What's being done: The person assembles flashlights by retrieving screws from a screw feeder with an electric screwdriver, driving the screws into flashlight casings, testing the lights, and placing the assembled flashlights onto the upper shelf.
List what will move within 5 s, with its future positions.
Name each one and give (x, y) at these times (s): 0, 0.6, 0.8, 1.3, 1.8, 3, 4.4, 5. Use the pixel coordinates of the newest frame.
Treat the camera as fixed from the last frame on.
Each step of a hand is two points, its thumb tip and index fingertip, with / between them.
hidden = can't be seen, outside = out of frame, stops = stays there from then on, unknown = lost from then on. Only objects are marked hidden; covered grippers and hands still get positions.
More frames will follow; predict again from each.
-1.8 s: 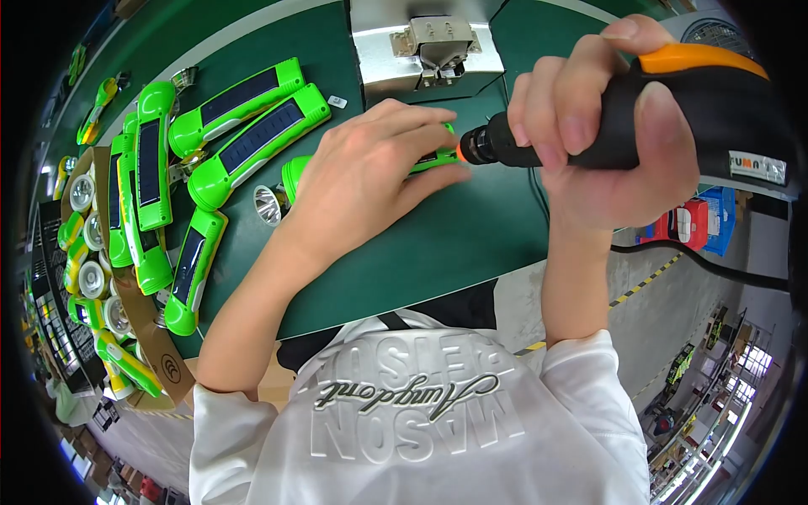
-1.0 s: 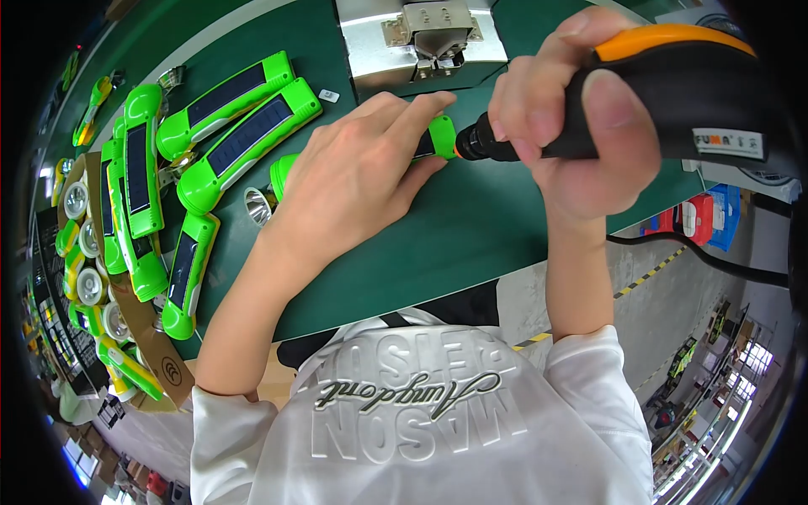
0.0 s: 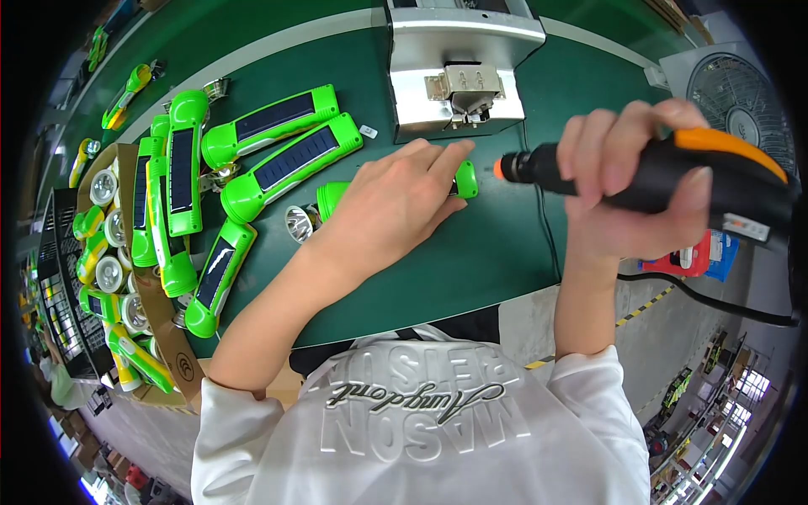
black and orange electric screwdriver: (656, 174) (630, 60) (513, 25) (551, 119) (533, 129) (613, 97) (494, 53) (473, 76)
green and yellow solar flashlight: (395, 192) (410, 191) (421, 181) (444, 173) (439, 174) (450, 177) stops
left hand: (458, 202)/(471, 149) (349, 222)/(378, 184) (367, 215)/(387, 176) (393, 205)/(412, 171) (395, 205)/(405, 176) (394, 202)/(411, 168) (389, 202)/(419, 181) (390, 204)/(422, 182)
right hand: (707, 194)/(654, 90) (578, 16)/outside outside (567, 66)/(492, 10) (513, 107)/(452, 74) (710, 100)/(644, 9) outside (412, 54)/(422, 45)

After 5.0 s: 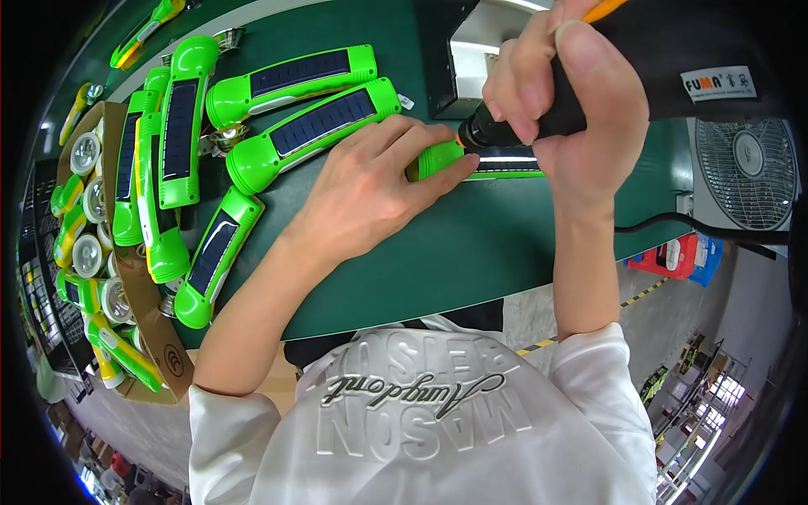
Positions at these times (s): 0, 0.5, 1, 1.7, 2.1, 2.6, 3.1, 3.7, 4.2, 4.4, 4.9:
black and orange electric screwdriver: (619, 76) (646, 69) (757, 211) (716, 190) (715, 189) (715, 189) (712, 256) (717, 263) (716, 234) (717, 232) (712, 241)
green and yellow solar flashlight: (482, 160) (487, 159) (415, 196) outside outside stops
green and yellow solar flashlight: (148, 30) (148, 30) (148, 30) (148, 30) (162, 15) outside (227, 188) (390, 215) (385, 210) (380, 210) (374, 216)
left hand: (429, 183)/(474, 163) (426, 186)/(475, 162) (372, 247)/(389, 201) outside outside unknown
right hand: (577, 32)/(555, 23) (563, 40)/(542, 31) (773, 210)/(755, 133) (715, 182)/(699, 150) (710, 182)/(695, 149) (715, 176)/(703, 143) (719, 243)/(712, 205) (710, 246)/(707, 213) (707, 225)/(702, 187) (710, 223)/(702, 183) (706, 235)/(694, 192)

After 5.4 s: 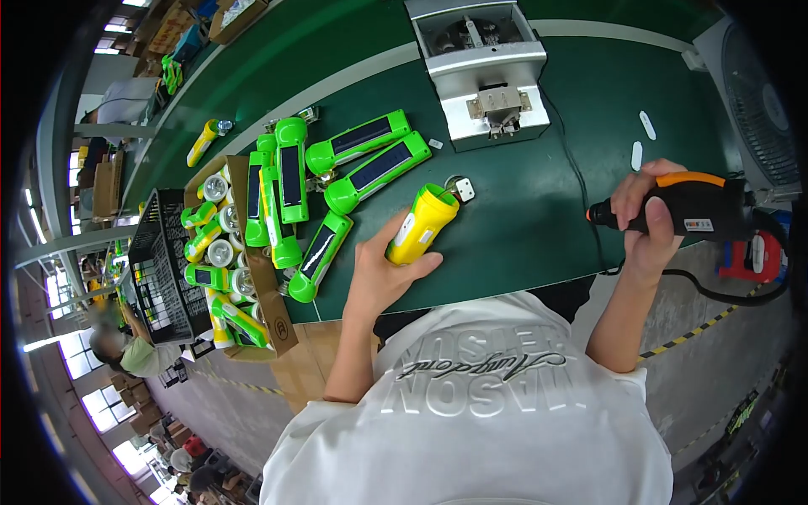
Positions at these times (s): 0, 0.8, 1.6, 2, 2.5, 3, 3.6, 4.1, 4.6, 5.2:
black and orange electric screwdriver: (673, 206) (665, 175) (606, 85) (568, 69) (560, 77) (558, 104) (556, 131) (570, 140) (551, 102) (555, 150)
green and yellow solar flashlight: (422, 225) (360, 254) (445, 205) (468, 200) (439, 199) (440, 198) (435, 193) (434, 196) (432, 197) (434, 203)
left hand: (427, 249)/(416, 212) (348, 287)/(308, 258) (486, 212)/(496, 188) (504, 212)/(516, 189) (495, 206)/(490, 179) (496, 204)/(489, 178) (494, 203)/(480, 172) stops
right hand: (654, 202)/(647, 161) (644, 174)/(629, 129) (600, 62)/(554, 23) (501, 63)/(481, 25) (539, 62)/(495, 44) (541, 103)/(507, 78) (504, 152)/(517, 122) (562, 145)/(541, 94) (513, 96)/(501, 45) (568, 137)/(515, 92)

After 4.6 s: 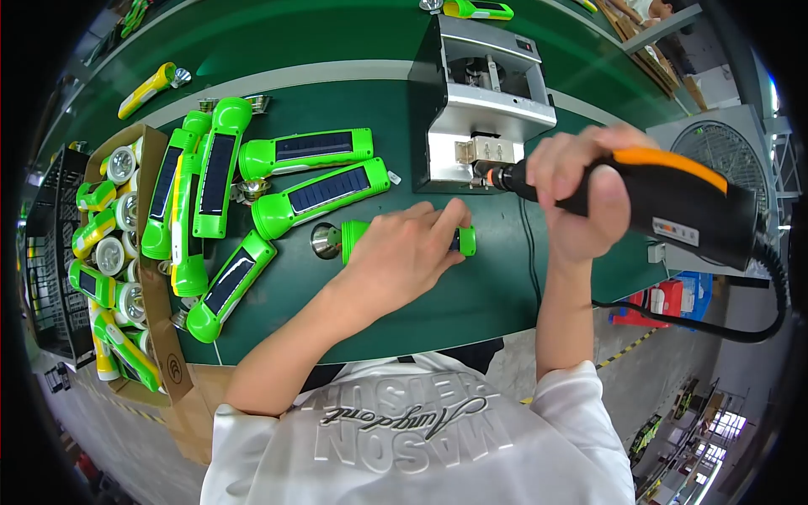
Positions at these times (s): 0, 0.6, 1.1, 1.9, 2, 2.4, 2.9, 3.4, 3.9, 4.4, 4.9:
black and orange electric screwdriver: (631, 192) (600, 229) (588, 245) (635, 255) (656, 235) (638, 198) (604, 90) (593, 162) (585, 174) (575, 207) (565, 256)
green and yellow solar flashlight: (408, 242) (408, 244) (409, 244) (420, 241) (436, 237) (439, 232) (450, 230) (466, 228) (464, 226) (464, 225) (457, 224)
left hand: (458, 256)/(454, 222) (456, 258)/(456, 226) (459, 258)/(459, 227) (471, 259)/(474, 224) (478, 257)/(483, 225) (395, 261)/(421, 226) (403, 249)/(433, 221) (418, 244)/(441, 229) (415, 246)/(436, 226) stops
right hand: (601, 173)/(595, 116) (617, 221)/(583, 164) (576, 252)/(559, 206) (652, 267)/(634, 208) (683, 240)/(666, 180) (632, 194)/(615, 132) (587, 69)/(554, 48) (597, 148)/(551, 98) (598, 169)/(555, 116) (574, 218)/(538, 157) (522, 295)/(530, 212)

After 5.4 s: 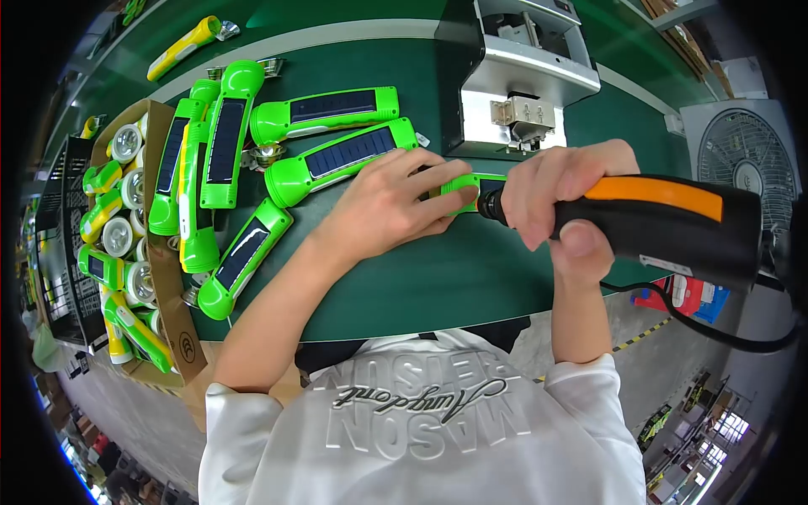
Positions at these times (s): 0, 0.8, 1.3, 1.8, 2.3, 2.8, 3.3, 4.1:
black and orange electric screwdriver: (625, 217) (696, 171) (670, 42) (656, 139) (632, 141) (622, 162) (724, 275) (709, 263)
green and yellow solar flashlight: (495, 194) (499, 193) (511, 198) (506, 201) (501, 199) (502, 201) (431, 255) outside
left hand: (441, 220)/(468, 193) (442, 213)/(468, 190) (453, 221)/(492, 202) (451, 221)/(483, 205) (450, 224)/(484, 205) (450, 227)/(483, 209) (408, 291)/(429, 259) outside
right hand: (564, 233)/(575, 167) (725, 187)/(699, 93) (616, 27)/(602, 11) (633, 125)/(593, 70) (595, 134)/(577, 88) (581, 176)/(568, 135) (725, 311)/(740, 237) (692, 269)/(696, 235)

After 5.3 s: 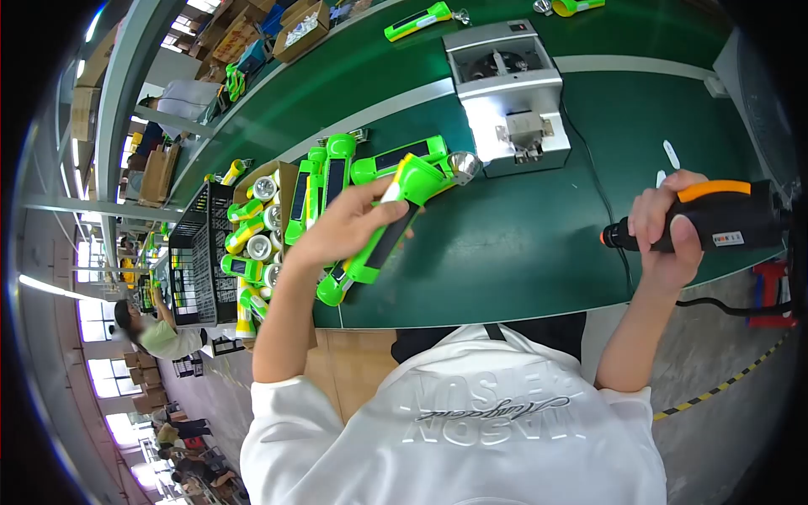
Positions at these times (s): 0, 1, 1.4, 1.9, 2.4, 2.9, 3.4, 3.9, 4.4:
black and orange electric screwdriver: (697, 220) (704, 248) (691, 236) (688, 209) (619, 106) (583, 98) (527, 51) (556, 80) (552, 108)
green and yellow solar flashlight: (394, 220) (443, 256) (446, 259) (450, 264) (493, 255) (509, 265) (481, 226) (470, 215) (471, 214)
left hand: (405, 203)/(417, 188) (454, 239)/(462, 237) (453, 246)/(460, 235) (448, 290)/(448, 235) (502, 296)/(508, 265) (484, 279)/(507, 253) (478, 247)/(480, 208) (495, 227)/(500, 195) (506, 225)/(507, 200)
right hand: (684, 225)/(668, 171) (675, 254)/(666, 204) (667, 247)/(657, 194) (679, 215)/(657, 161) (627, 81)/(587, 46) (543, 95)/(526, 59) (489, 30)/(485, 26) (550, 73)/(504, 59) (535, 116)/(507, 96)

